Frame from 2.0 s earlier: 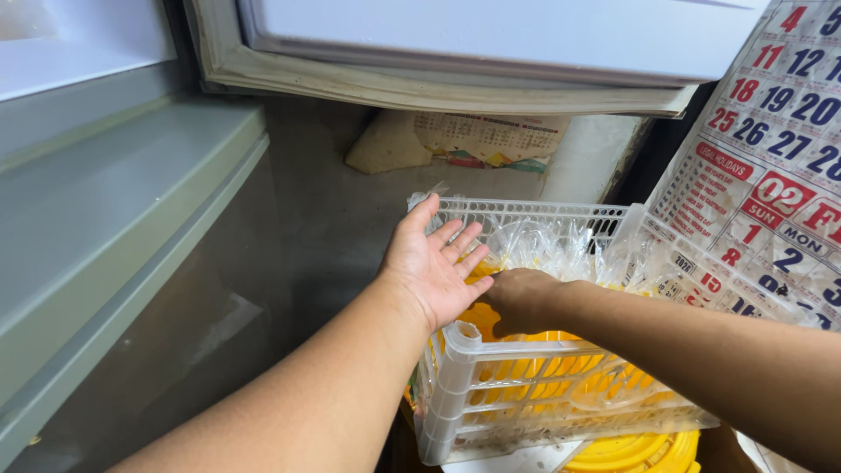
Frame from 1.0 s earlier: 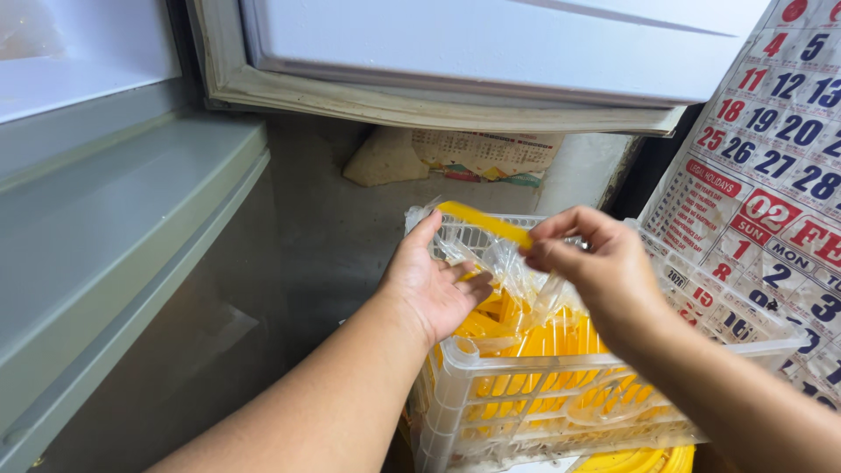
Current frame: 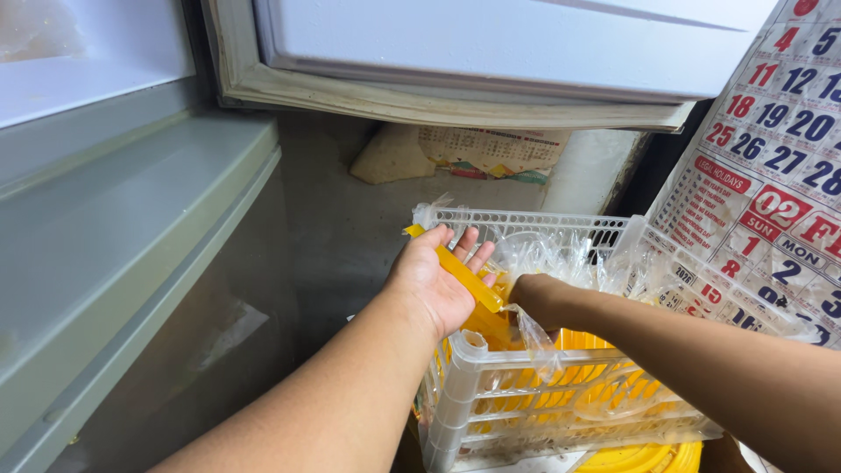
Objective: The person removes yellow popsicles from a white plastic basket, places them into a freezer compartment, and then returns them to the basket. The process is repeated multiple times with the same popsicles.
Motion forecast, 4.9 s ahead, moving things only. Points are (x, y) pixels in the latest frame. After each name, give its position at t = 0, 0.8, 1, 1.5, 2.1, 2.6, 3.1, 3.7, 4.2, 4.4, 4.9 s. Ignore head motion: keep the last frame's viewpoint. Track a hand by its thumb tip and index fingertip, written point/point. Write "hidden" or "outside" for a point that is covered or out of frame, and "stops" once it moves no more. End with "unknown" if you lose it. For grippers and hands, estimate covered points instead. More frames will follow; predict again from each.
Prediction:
yellow popsicle: hidden hidden hidden hidden (514, 257) (470, 249) (470, 252) (470, 254) hidden hidden hidden
pair of yellow popsicles: hidden hidden hidden hidden hidden hidden hidden hidden (544, 268) (548, 259) (493, 200)
left hand: (445, 228)/(457, 228) (445, 231)/(463, 230) (447, 234)/(455, 228) (444, 232)/(456, 229) (441, 224)/(459, 229) (457, 228)/(462, 227) (461, 234)/(463, 231) (453, 234)/(462, 231) (443, 228)/(459, 229) (451, 229)/(469, 231) (427, 196)/(473, 223)
right hand: (519, 328)/(514, 321) (493, 264)/(486, 270) (498, 281)/(494, 273) (506, 311)/(491, 300) (556, 258)/(549, 254) (545, 270)/(529, 270) (555, 334)/(533, 325) (557, 334)/(542, 322) (581, 246)/(569, 256) (585, 235)/(571, 247) (561, 199)/(555, 202)

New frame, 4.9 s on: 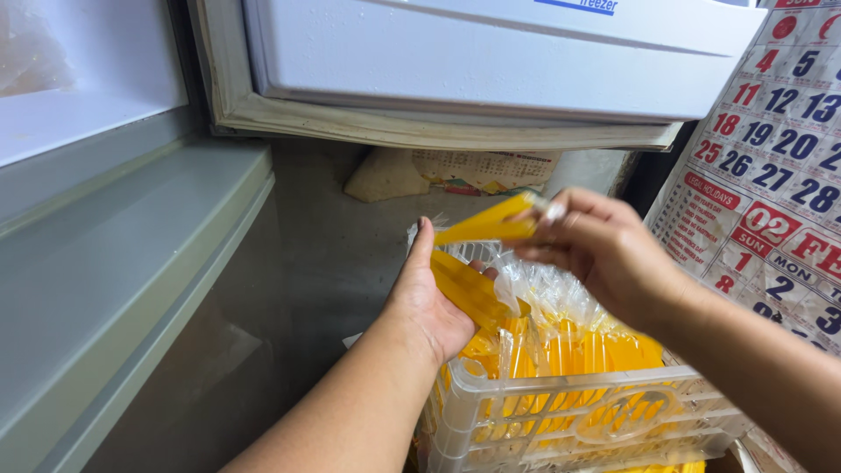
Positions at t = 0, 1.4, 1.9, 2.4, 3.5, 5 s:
yellow popsicle: hidden hidden (506, 253) (470, 266) hidden hidden
left hand: (422, 220)/(468, 244) (452, 243)/(454, 249) (446, 247)/(459, 246) (451, 242)/(462, 246) (460, 248)/(463, 252) (460, 254)/(465, 257)
right hand: (552, 220)/(546, 224) (537, 358)/(518, 347) (551, 271)/(552, 273) (504, 282)/(500, 280) (531, 317)/(537, 328) (548, 295)/(537, 308)

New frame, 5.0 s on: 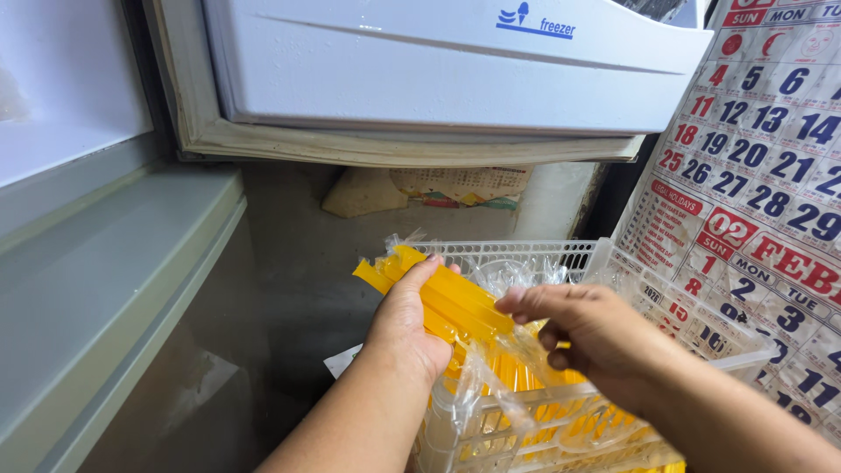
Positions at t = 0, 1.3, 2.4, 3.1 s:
bunch of yellow popsicles: (447, 302) (454, 300) (470, 310) (507, 292)
yellow popsicle: hidden hidden (578, 295) (512, 241)
left hand: (435, 259)/(441, 262) (424, 258)/(443, 262) (441, 268)/(453, 270) (446, 225)/(493, 238)
right hand: (522, 299)/(512, 312) (604, 359)/(600, 345) (604, 255)/(607, 257) (557, 225)/(562, 221)

